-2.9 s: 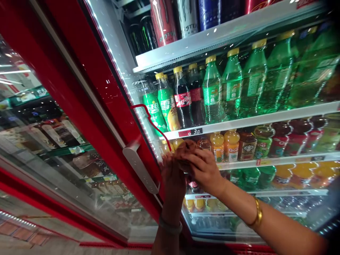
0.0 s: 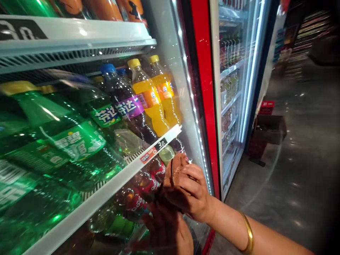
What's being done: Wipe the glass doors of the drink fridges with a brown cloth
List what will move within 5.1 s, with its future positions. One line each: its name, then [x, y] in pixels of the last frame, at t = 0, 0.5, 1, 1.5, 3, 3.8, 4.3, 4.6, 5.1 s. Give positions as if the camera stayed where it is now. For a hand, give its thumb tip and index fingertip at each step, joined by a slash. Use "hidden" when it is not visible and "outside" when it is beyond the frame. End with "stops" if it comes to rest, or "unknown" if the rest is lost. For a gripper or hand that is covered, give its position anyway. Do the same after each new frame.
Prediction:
brown cloth: [175, 175] [177, 181] [185, 172] [213, 140] [225, 74] [239, 8] [231, 31] outside outside
right hand: [175, 198]/[171, 198] [173, 208]/[172, 202] [187, 188]/[183, 187] [219, 147]/[215, 148] [231, 91]/[228, 81] [239, 18]/[238, 5] [230, 43]/[228, 27] outside outside

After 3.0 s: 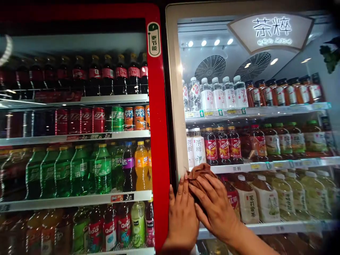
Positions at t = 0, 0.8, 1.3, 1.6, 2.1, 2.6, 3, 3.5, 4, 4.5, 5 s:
brown cloth: [198, 176] [204, 134] [206, 143] [195, 107] [225, 93] [248, 93] [266, 86] [262, 92] [264, 94] [284, 95] [280, 100]
left hand: [192, 199]/[193, 181] [193, 143]/[191, 129] [196, 146]/[197, 129] [190, 124]/[184, 110] [202, 112]/[195, 97] [225, 105]/[220, 89] [235, 94]/[232, 79] [236, 95]/[233, 79] [243, 95]/[244, 78] [267, 94]/[269, 79] [265, 94]/[266, 79]
right hand: [200, 198]/[192, 184] [206, 140]/[199, 134] [209, 151]/[198, 142] [197, 120]/[189, 115] [223, 105]/[218, 102] [244, 103]/[238, 100] [259, 94]/[257, 91] [253, 95]/[257, 77] [261, 96]/[259, 89] [283, 94]/[277, 92] [281, 98]/[274, 95]

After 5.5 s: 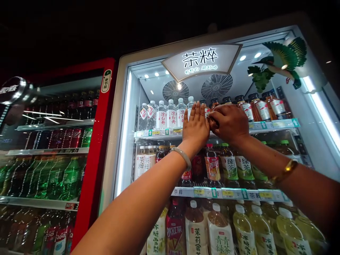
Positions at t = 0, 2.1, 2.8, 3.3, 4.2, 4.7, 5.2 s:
brown cloth: [215, 118] hidden [323, 134] [319, 134] [306, 142] [304, 156] [317, 167]
left hand: [206, 119]/[203, 105] [301, 131]/[300, 112] [319, 146]/[312, 126] [312, 149]/[313, 130] [296, 160]/[293, 138] [277, 165]/[279, 145] [271, 167]/[273, 145]

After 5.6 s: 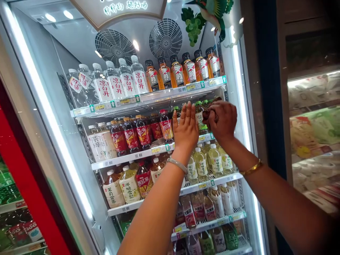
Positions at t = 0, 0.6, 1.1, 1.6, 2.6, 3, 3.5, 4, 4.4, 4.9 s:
brown cloth: [210, 113] [194, 128] [187, 122] [180, 109] [154, 126] [142, 129] [116, 134] [106, 142] [93, 146] [75, 160]
left hand: [195, 122]/[195, 106] [187, 129]/[184, 112] [182, 131]/[178, 114] [176, 131]/[173, 115] [144, 139]/[140, 122] [131, 141]/[125, 125] [115, 146]/[112, 131] [101, 152]/[93, 136] [86, 158]/[76, 142] [68, 164]/[60, 148]
right hand: [207, 114]/[204, 111] [193, 124]/[190, 121] [184, 124]/[182, 120] [179, 116]/[177, 111] [153, 129]/[151, 123] [142, 131]/[140, 126] [110, 142]/[118, 132] [103, 145]/[102, 141] [89, 148]/[90, 145] [68, 159]/[70, 156]

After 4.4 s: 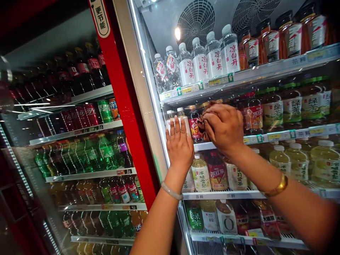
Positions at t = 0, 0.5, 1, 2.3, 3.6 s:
brown cloth: [205, 123] [188, 136] [183, 156] [220, 163] [278, 158]
left hand: [187, 136]/[184, 118] [173, 140]/[168, 124] [174, 158]/[170, 142] [192, 169]/[187, 156] [246, 167]/[244, 149]
right hand: [201, 125]/[200, 121] [183, 134]/[181, 132] [182, 156]/[178, 153] [224, 163]/[219, 157] [281, 155]/[276, 149]

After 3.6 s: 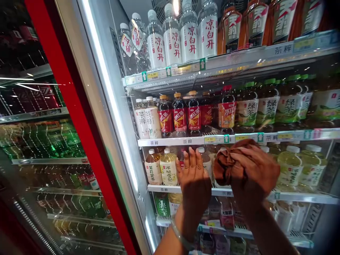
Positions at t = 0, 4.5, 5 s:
left hand: [200, 169]/[197, 151] [249, 195]/[251, 177] [216, 192]/[214, 176]

